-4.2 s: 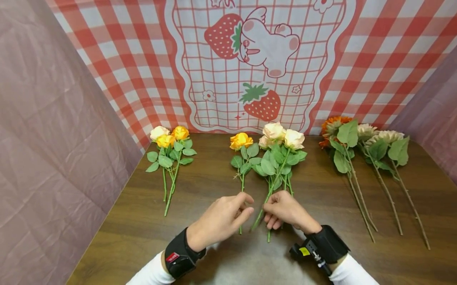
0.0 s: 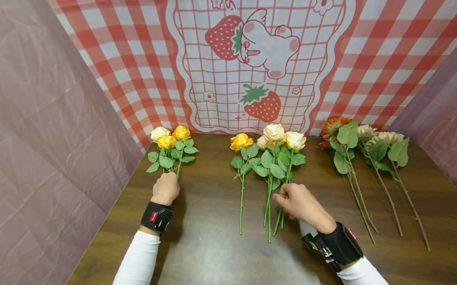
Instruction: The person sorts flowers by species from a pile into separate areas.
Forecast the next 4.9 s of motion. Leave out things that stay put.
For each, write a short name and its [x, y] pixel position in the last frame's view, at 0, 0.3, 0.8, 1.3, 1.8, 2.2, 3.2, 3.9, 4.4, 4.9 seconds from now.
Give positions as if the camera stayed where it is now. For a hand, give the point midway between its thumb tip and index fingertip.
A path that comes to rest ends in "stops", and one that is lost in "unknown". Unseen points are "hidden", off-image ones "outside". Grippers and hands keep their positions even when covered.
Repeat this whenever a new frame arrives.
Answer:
orange rose: [180, 161] [188, 155] [215, 141] [240, 159] [241, 166] [246, 168] stops
short orange rose: [169, 159] [169, 159] [169, 159] [169, 159] [169, 159] [169, 159] [169, 159] [169, 159] [170, 159] [176, 150]
left hand: [178, 183] [185, 182] [216, 179] [249, 201] [249, 197] [251, 200] [246, 198] [181, 185] [182, 183] [185, 175]
right hand: [281, 199] [280, 199] [270, 200] [252, 214] [257, 216] [259, 211] [259, 209] stops

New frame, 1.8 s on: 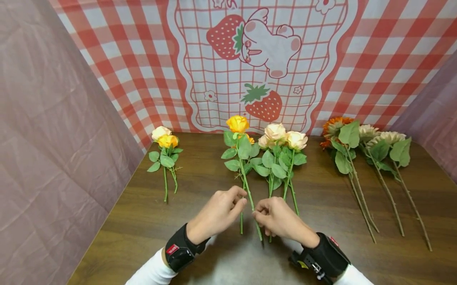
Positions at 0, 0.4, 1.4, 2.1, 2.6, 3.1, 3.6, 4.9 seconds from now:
short orange rose: [170, 161] [170, 161] [170, 161] [170, 161] [171, 158] [177, 149] [203, 136] [257, 162]
left hand: [250, 197] [252, 200] [247, 198] [182, 184] [183, 183] [186, 175] [209, 173] [257, 209]
right hand: [258, 216] [260, 211] [260, 209] [263, 205] [262, 206] [261, 207] [260, 206] [263, 188]

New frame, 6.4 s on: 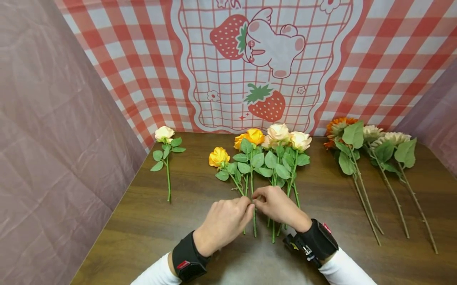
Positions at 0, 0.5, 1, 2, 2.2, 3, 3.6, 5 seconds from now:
cream rose: [167, 160] [167, 160] [167, 160] [167, 160] [167, 160] [167, 160] [166, 161] [229, 147]
left hand: [253, 208] [251, 207] [250, 210] [251, 212] [251, 213] [176, 172] [172, 178] [235, 184]
right hand: [257, 199] [251, 199] [247, 197] [242, 197] [242, 197] [266, 192] [281, 189] [262, 202]

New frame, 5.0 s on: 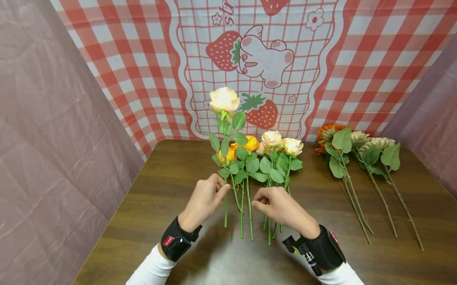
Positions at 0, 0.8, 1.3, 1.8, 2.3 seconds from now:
cream rose: [225, 152] [250, 166] [249, 165] [265, 162] [261, 168]
left hand: [231, 187] [257, 206] stops
right hand: [257, 204] [256, 212] [253, 210] [271, 201] [272, 206]

